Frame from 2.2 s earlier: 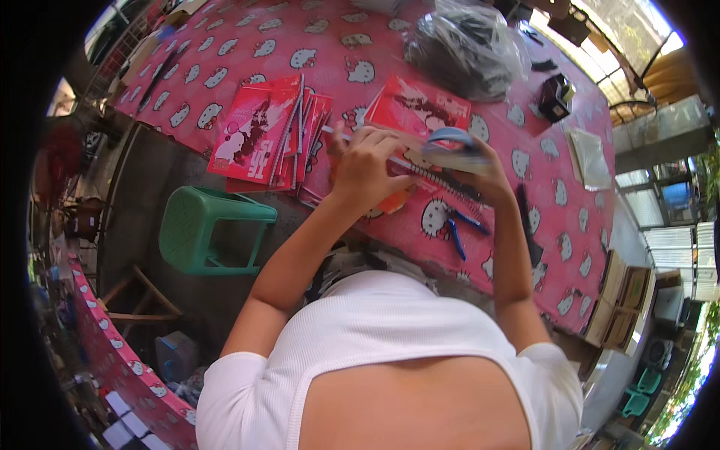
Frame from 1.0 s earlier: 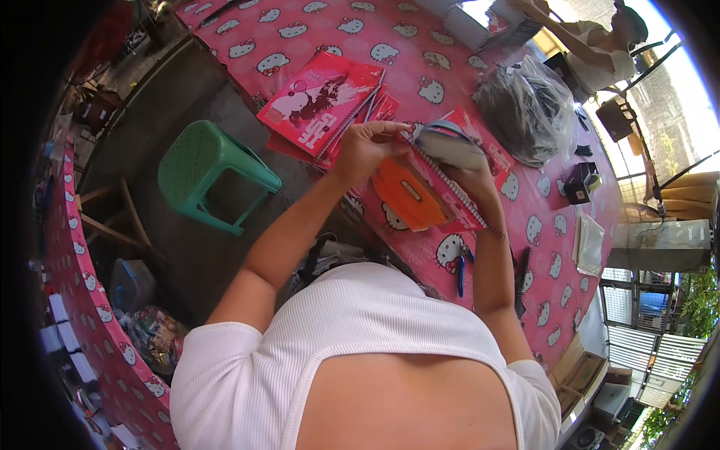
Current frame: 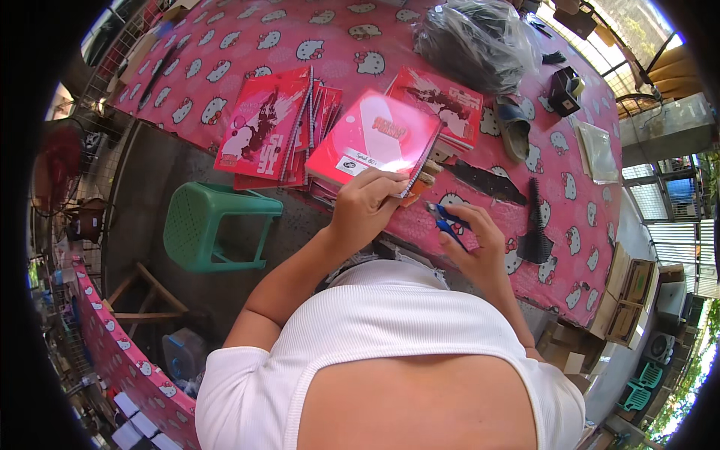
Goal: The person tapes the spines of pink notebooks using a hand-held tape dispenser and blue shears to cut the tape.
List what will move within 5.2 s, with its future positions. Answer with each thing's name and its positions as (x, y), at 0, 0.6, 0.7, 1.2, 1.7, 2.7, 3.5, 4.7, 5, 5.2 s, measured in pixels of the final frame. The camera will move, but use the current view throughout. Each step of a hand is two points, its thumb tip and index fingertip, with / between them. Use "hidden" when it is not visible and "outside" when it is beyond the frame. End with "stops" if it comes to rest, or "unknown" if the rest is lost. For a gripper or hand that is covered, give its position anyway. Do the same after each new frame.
blue-handled cutters: (448, 223) (447, 204) (485, 202) (484, 223) stops
pink notebook: (375, 141) (366, 137) (325, 107) (262, 132) stops
pink notebook: (439, 103) (439, 103) (439, 103) (430, 106) (446, 136) (395, 155) (401, 152) (400, 153) (398, 155) (395, 158)
black spiral coil: hidden hidden hidden hidden hidden hidden (482, 195) (466, 185) stops
left hand: (398, 193)/(403, 183) (362, 150)/(357, 140) (289, 112)/(276, 103) (301, 87)/(279, 53) (383, 129)/(375, 110) (358, 135)/(321, 104) (439, 190)/(442, 179) (433, 179)/(434, 165) (433, 181)/(435, 169) (429, 183)/(432, 171)
right hand: (442, 233)/(451, 206) (456, 206)/(452, 196) (472, 209)/(481, 196) (463, 123)/(471, 125) (461, 179)/(474, 160) (511, 186)/(519, 179) (465, 196)/(463, 178) (458, 182)/(466, 174) (453, 184)/(458, 172) (461, 176)/(461, 168)

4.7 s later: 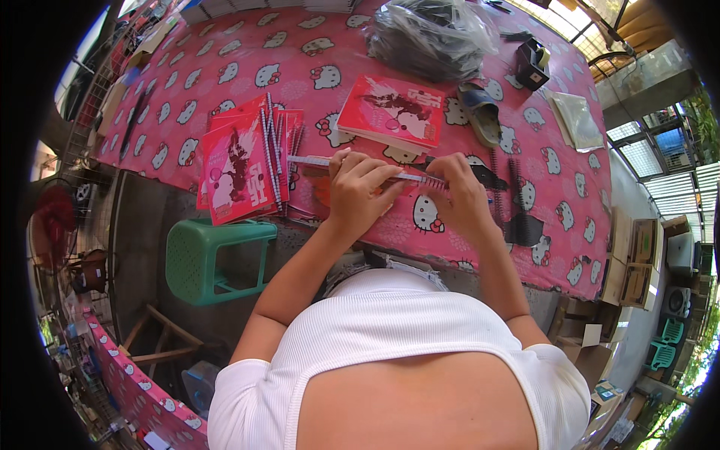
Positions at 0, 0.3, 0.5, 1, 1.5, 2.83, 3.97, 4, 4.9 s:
blue slide sandal: (480, 114) (480, 114) (480, 114) (514, 137) (432, 146) (350, 122) (474, 115) stops
pink notebook: (351, 169) (350, 171) (347, 175) (349, 174) (354, 172) (362, 169) (359, 159) (359, 159) (347, 143)
black spiral coil: (433, 183) (433, 183) (434, 187) (442, 186) (419, 181) (363, 156) (377, 148) (376, 148) (371, 144)
left hand: (399, 184)/(396, 170) (400, 186)/(398, 174) (396, 188)/(395, 176) (393, 185)/(383, 164) (385, 178)/(374, 159) (313, 157)/(298, 138) (358, 151)/(360, 126) (357, 151)/(360, 126) (348, 194)/(330, 184)
right hand: (424, 182)/(431, 173) (419, 185)/(423, 172) (429, 175)/(428, 166) (471, 139)/(465, 119) (425, 160)/(416, 142) (367, 140)/(351, 124) (375, 161)/(382, 142) (374, 162)/(382, 143) (450, 227)/(462, 197)

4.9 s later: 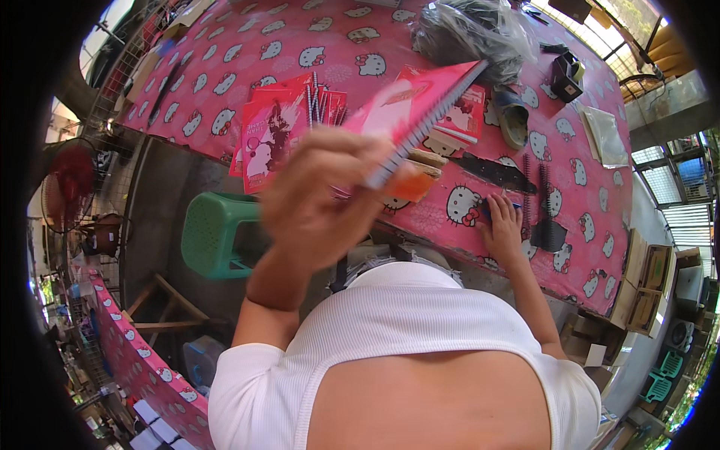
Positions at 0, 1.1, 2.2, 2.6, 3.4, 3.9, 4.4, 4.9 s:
blue-handled cutters: (495, 209) (433, 225) (474, 222) stops
pink notebook: (405, 118) (379, 148) (270, 129) stops
pink notebook: (462, 110) (462, 110) (436, 119) (411, 153) (410, 142) (406, 160) (406, 150) (404, 150)
black spiral coil: (431, 120) (426, 157) hidden hidden hidden hidden hidden hidden
black spiral coil: hidden hidden hidden hidden (496, 179) (474, 191) (483, 178) (479, 178)
left hand: (401, 166)/(390, 152) (396, 182)/(388, 180) (371, 128)/(358, 109) (375, 162)/(345, 120) (448, 170)/(451, 148) (433, 192)/(441, 185) (449, 173)/(444, 156) (438, 173)/(440, 161)
right hand: (478, 223)/(491, 194) (447, 217)/(430, 214) (456, 172)/(463, 162) (436, 194)/(454, 166) (490, 178)/(491, 158) (465, 195)/(458, 182) (474, 179)/(468, 168) (466, 175)/(467, 160)

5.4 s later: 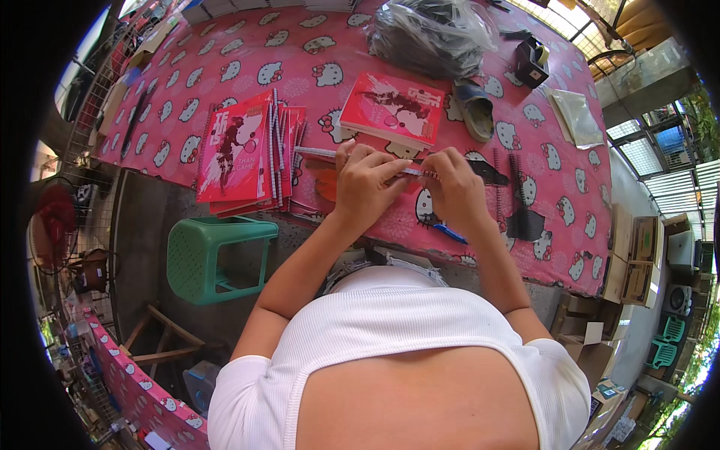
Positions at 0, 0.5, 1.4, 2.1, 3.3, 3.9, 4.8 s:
blue slide sandal: (474, 109) (474, 109) (456, 141) (391, 133) (418, 75) (476, 105) (476, 105)
blue-handled cutters: (446, 229) (446, 229) (446, 229) (446, 229) (446, 229) (436, 224) (405, 215)
pink notebook: (358, 162) (359, 162) (360, 162) (380, 167) (363, 171) (323, 154) (340, 152)
black spiral coil: (436, 175) (432, 172) (443, 179) (400, 162) (365, 155) (378, 165) (385, 168)
left hand: (404, 179)/(405, 165) (404, 177)/(395, 163) (400, 178)/(386, 165) (361, 163)/(345, 142) (318, 150)/(313, 135) (355, 205)/(356, 197) (370, 202)/(364, 195)
right hand: (425, 174)/(428, 166) (424, 174)/(429, 164) (447, 151)/(445, 129) (409, 150)/(398, 124) (432, 100)/(433, 82) (438, 232)/(442, 203) (410, 231)/(416, 200)

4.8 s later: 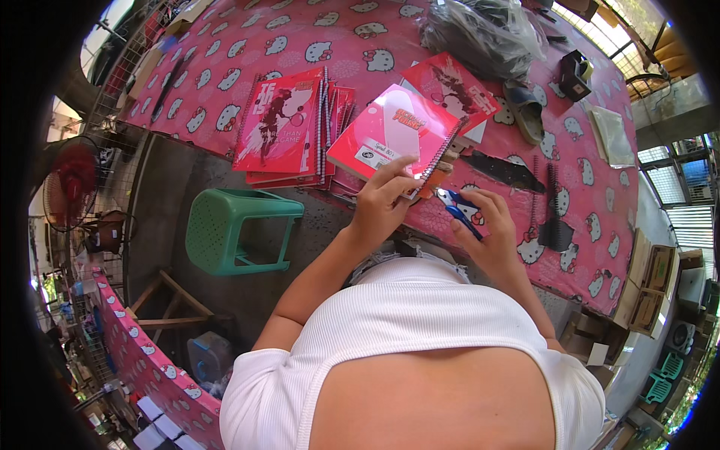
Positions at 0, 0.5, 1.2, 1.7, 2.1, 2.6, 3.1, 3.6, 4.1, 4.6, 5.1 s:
blue-handled cutters: (457, 207) (448, 209) (483, 214) stops
pink notebook: (395, 136) (395, 137) (246, 137) (284, 119) stops
pink notebook: (453, 90) (453, 90) (453, 90) (486, 108) (465, 122) (417, 146) (419, 141) (427, 144) stops
black spiral coil: (436, 159) (438, 155) (246, 150) hidden hidden hidden hidden hidden hidden hidden hidden
left hand: (416, 191)/(413, 183) (420, 185)/(416, 177) (151, 109)/(125, 108) (304, 114)/(284, 87) (392, 126)/(388, 101) (394, 163)/(353, 120) (463, 167)/(464, 140) (466, 168)/(458, 157) (467, 171)/(463, 156) (458, 164)/(457, 152) (459, 164)/(456, 154)
right hand: (454, 224)/(464, 194) (448, 225)/(457, 195) (482, 172)/(495, 170) (505, 130)/(519, 122) (473, 162)/(479, 142) (446, 198)/(463, 161) (493, 170)/(492, 156) (484, 171)/(480, 158) (487, 174)/(481, 165) (480, 170)/(486, 156) (473, 167)/(482, 157)

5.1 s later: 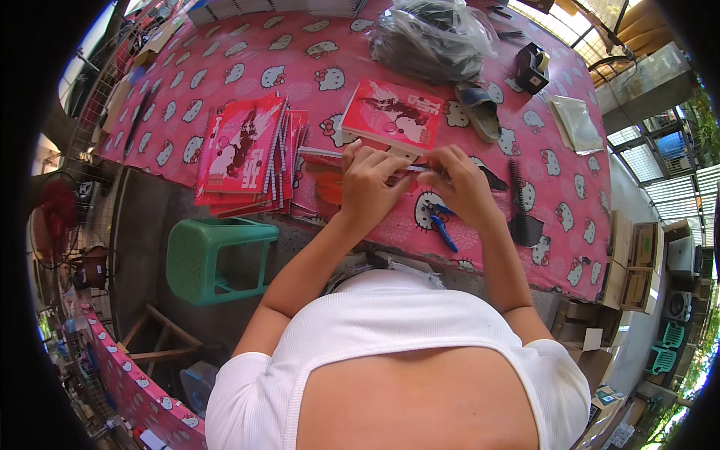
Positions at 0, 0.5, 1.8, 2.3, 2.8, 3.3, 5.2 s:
blue slide sandal: (479, 112) (479, 100) (422, 134) (365, 132) (345, 123) (479, 115) (479, 120)
pink notebook: (360, 161) (365, 166) (373, 169) (376, 167) (379, 163) (384, 159) (237, 137)
black spiral coil: (441, 173) (458, 191) (408, 172) (388, 163) (379, 153) (390, 150) hidden
left hand: (410, 174)/(406, 164) (405, 185)/(404, 168) (369, 171)/(350, 153) (343, 162)/(327, 144) (310, 156)/(305, 140) (331, 132)/(325, 127) (207, 173)/(186, 178)
right hand: (424, 175)/(433, 164) (465, 128)/(475, 118) (415, 155)/(403, 135) (389, 149)/(370, 124) (365, 140)/(348, 118) (473, 140)/(488, 128) (430, 122)/(443, 122)

